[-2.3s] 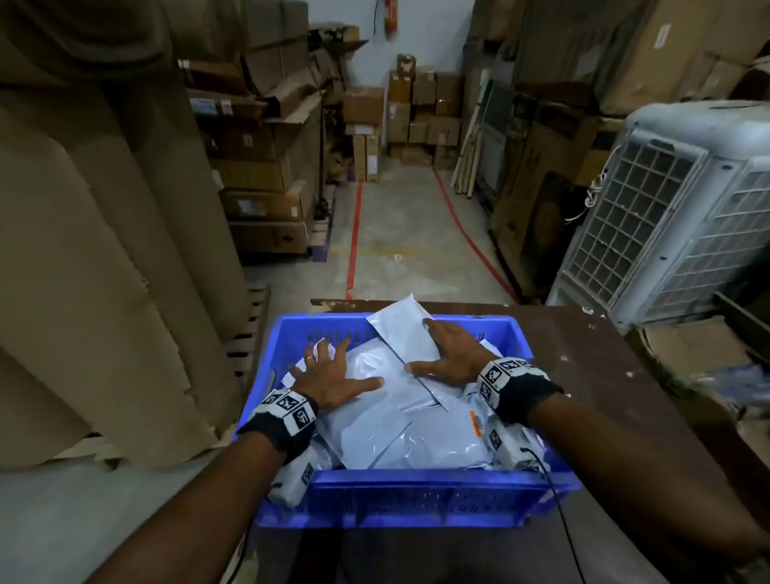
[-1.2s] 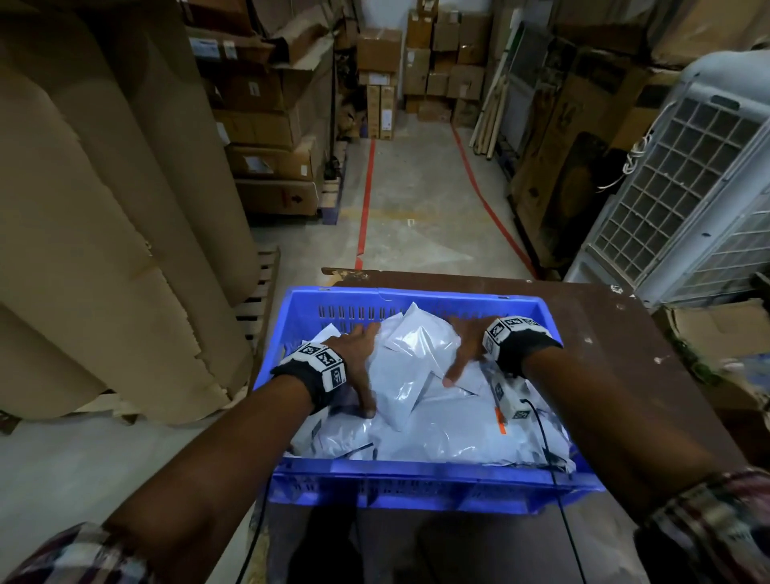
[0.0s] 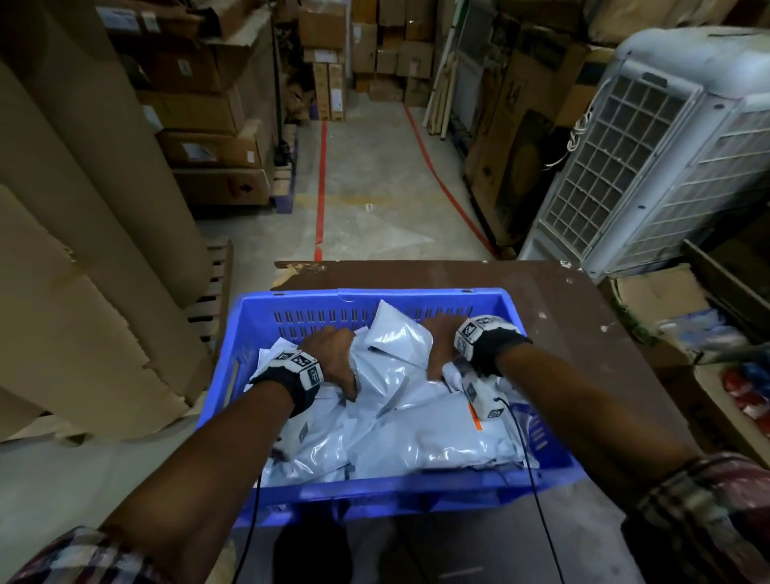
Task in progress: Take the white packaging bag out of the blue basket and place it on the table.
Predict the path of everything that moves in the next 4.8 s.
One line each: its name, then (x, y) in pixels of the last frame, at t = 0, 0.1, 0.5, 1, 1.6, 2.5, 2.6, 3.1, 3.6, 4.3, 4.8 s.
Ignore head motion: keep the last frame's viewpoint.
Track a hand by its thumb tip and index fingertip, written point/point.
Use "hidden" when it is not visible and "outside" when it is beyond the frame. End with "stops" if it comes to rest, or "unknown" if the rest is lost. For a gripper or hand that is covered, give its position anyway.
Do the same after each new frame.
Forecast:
bunch of white packaging bags: (397, 395) (397, 391) (415, 351) (545, 316) (657, 328) (593, 373) (589, 372) (589, 381) (590, 390) (594, 400) (594, 400)
white bag with orange label: hidden hidden hidden hidden hidden (561, 480) (561, 480) (561, 480) (561, 480) (574, 495) (578, 425)
left hand: (362, 400)/(355, 360) (361, 395)/(355, 357) (380, 345)/(368, 300) (508, 309)/(498, 279) (657, 318)/(629, 294) (618, 356)/(547, 310) (611, 356)/(538, 306) (589, 346)/(546, 338) (588, 342)/(558, 339) (565, 354)/(561, 341) (464, 384)/(461, 348)
right hand: (428, 380)/(421, 351) (427, 371)/(420, 338) (456, 322)/(444, 287) (588, 302)/(567, 266) (699, 312)/(681, 285) (609, 337)/(605, 319) (606, 331)/(606, 305) (604, 342)/(624, 352) (616, 344)/(625, 352) (580, 490)/(562, 433) (616, 431)/(593, 407)

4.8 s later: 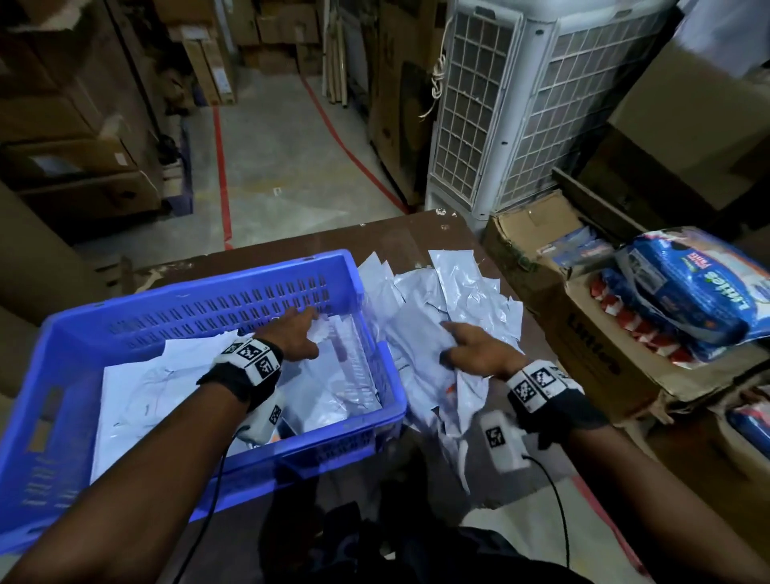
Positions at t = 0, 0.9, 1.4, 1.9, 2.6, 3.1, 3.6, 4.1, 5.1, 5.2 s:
white bag with orange label: (431, 361) (441, 266) (455, 253) (486, 240) (441, 305) (438, 299) stops
bunch of white packaging bags: (217, 385) (217, 385) (217, 385) (217, 385) (217, 385) (217, 385) (217, 395) (221, 394) (195, 340) (187, 330)
left hand: (314, 350)/(313, 316) (351, 339)/(343, 300) (463, 342)/(437, 301) (438, 324)/(446, 301) (368, 280)/(365, 264) (264, 339)/(247, 325) (200, 375)/(181, 374) (209, 378)/(208, 367) (183, 330)/(192, 292) (173, 316)/(184, 271)
right hand: (441, 359)/(431, 342) (453, 261)/(447, 241) (465, 255)/(465, 235) (495, 238)/(497, 221) (445, 282)/(453, 285) (315, 265)/(315, 269) (257, 349)/(294, 340) (246, 355)/(303, 329) (197, 340)/(194, 294) (190, 328)/(195, 271)

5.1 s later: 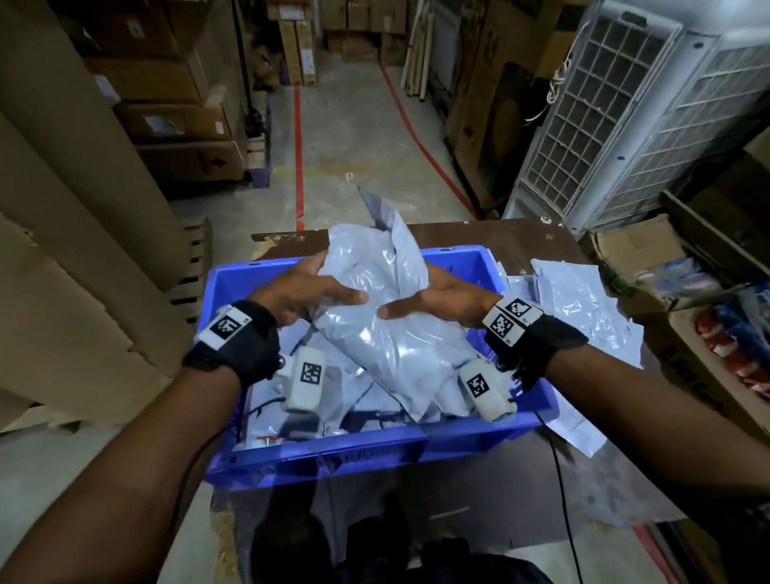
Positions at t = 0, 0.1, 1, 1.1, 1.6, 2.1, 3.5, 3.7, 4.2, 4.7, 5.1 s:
bunch of white packaging bags: (385, 313) (389, 303) (662, 213) (687, 216) (669, 293) (610, 315) (581, 314) stops
bunch of white packaging bags: hidden hidden (430, 364) (430, 364) (430, 364) (430, 364) (430, 364) (376, 370) (345, 364) (352, 362) (360, 361)
left hand: (366, 301)/(363, 266) (372, 287)/(366, 245) (601, 197)/(576, 144) (625, 205)/(599, 153) (629, 277)/(602, 242) (575, 303)/(523, 255) (399, 318)/(372, 290) (359, 353)/(324, 306) (345, 360)/(276, 321) (360, 367)/(307, 313) (357, 364)/(326, 310)
right hand: (382, 313)/(373, 268) (384, 301)/(381, 247) (625, 206)/(608, 158) (651, 213)/(632, 168) (648, 285)/(625, 260) (585, 298)/(604, 250) (434, 303)/(429, 271) (382, 338)/(392, 295) (342, 364)/(379, 313) (351, 372)/(373, 311) (345, 365)/(358, 313)

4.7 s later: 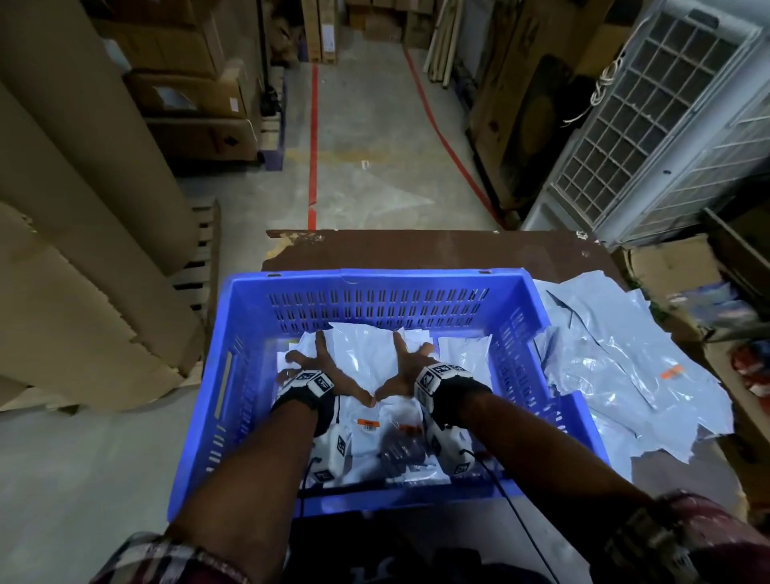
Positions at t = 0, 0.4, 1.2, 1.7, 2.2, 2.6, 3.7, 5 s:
bunch of white packaging bags: (375, 391) (384, 392) (451, 332) (645, 280) (679, 320) (616, 326) (551, 307) (576, 294)
left hand: (382, 396)/(325, 327) (378, 392)/(347, 325) (460, 313)/(440, 202) (687, 266)/(723, 113) (728, 318)/(725, 215) (678, 326)/(613, 252) (586, 314)/(543, 266) (444, 369)/(412, 330)
right hand: (371, 399)/(397, 330) (366, 393)/(382, 333) (449, 311)/(470, 218) (651, 265)/(695, 151) (718, 317)/(713, 243) (653, 315)/(676, 258) (593, 302)/(607, 268) (528, 385)/(516, 357)

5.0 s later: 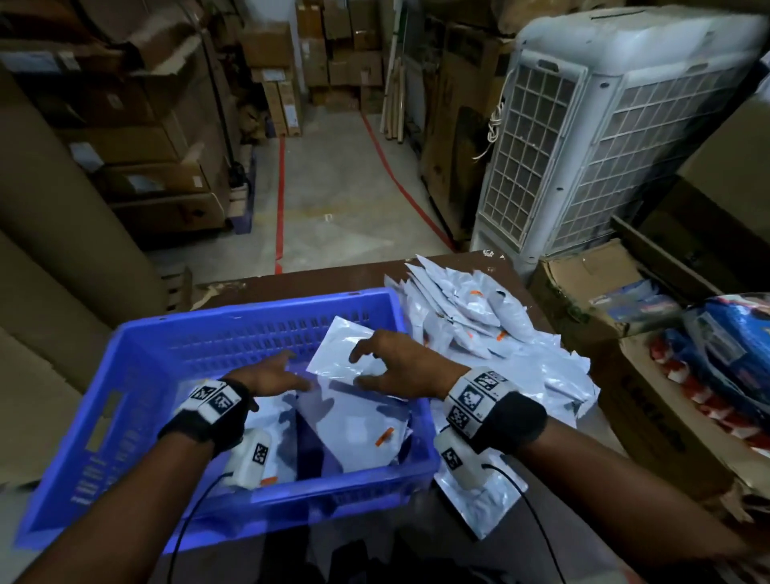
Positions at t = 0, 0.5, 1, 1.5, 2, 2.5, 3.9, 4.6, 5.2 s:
white packaging bag: (346, 353) (354, 368) (339, 376) (351, 356) (356, 360) (355, 360) (539, 385) (564, 417) (563, 355)
small bunch of white packaging bags: (259, 434) (269, 427) (335, 442) (362, 434) (383, 439) (373, 435) (451, 330) (475, 385) (493, 327)
left hand: (314, 384)/(295, 353) (281, 408)/(265, 396) (313, 411)/(298, 404) (352, 391)/(354, 385) (353, 397)/(350, 399) (344, 377)/(334, 345) (468, 311)/(444, 298) (491, 370)/(462, 320) (507, 320)/(482, 312)
right hand: (357, 383)/(355, 361) (320, 387)/(332, 338) (359, 373)/(359, 354) (348, 336)/(360, 339) (350, 340)/(365, 340) (361, 361)/(373, 353) (545, 361)/(528, 374) (569, 400)/(547, 402) (590, 339)/(574, 350)

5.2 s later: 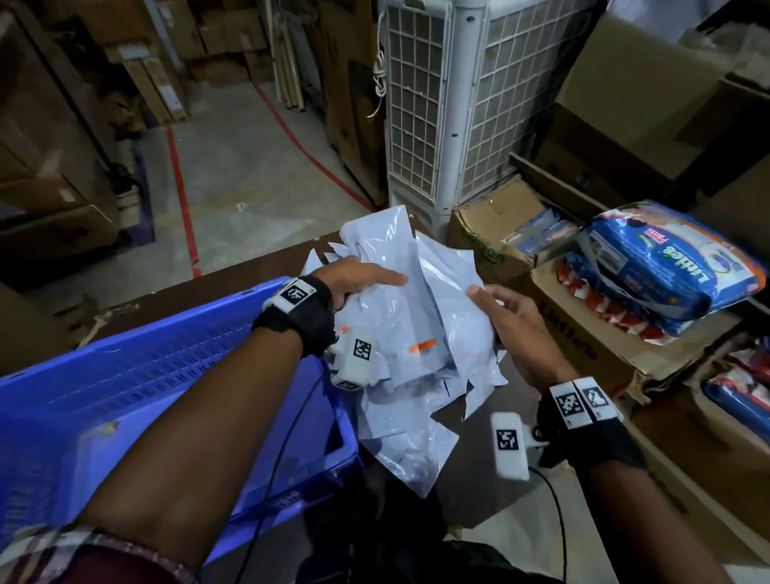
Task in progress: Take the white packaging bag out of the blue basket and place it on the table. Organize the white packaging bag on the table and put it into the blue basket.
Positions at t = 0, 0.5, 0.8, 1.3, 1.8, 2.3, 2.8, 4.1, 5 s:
blue plastic basket: (162, 427) (162, 427) (162, 427) (162, 427) (162, 427) (182, 439) (163, 454) (113, 473) (113, 473)
white packaging bag: (460, 307) (402, 320) (388, 326) (393, 330) (391, 322) (412, 312) (412, 312) (412, 312) hidden
small bunch of white packaging bags: (391, 295) (379, 383) (379, 383) (379, 383) (379, 383) hidden hidden (360, 396) (415, 339)
left hand: (402, 285)/(379, 282) (385, 314)/(341, 262) (354, 318)/(323, 292) (362, 347)/(351, 322) (176, 370)/(163, 364) outside outside (316, 386)/(321, 350) (365, 321)/(362, 314)
right hand: (474, 288)/(465, 301) (426, 320)/(430, 291) (394, 325)/(405, 306) (397, 320)/(402, 308) (374, 324)/(390, 305) (318, 408)/(322, 394) (323, 426)/(313, 402) (365, 389)/(363, 361) (460, 326)/(449, 308)

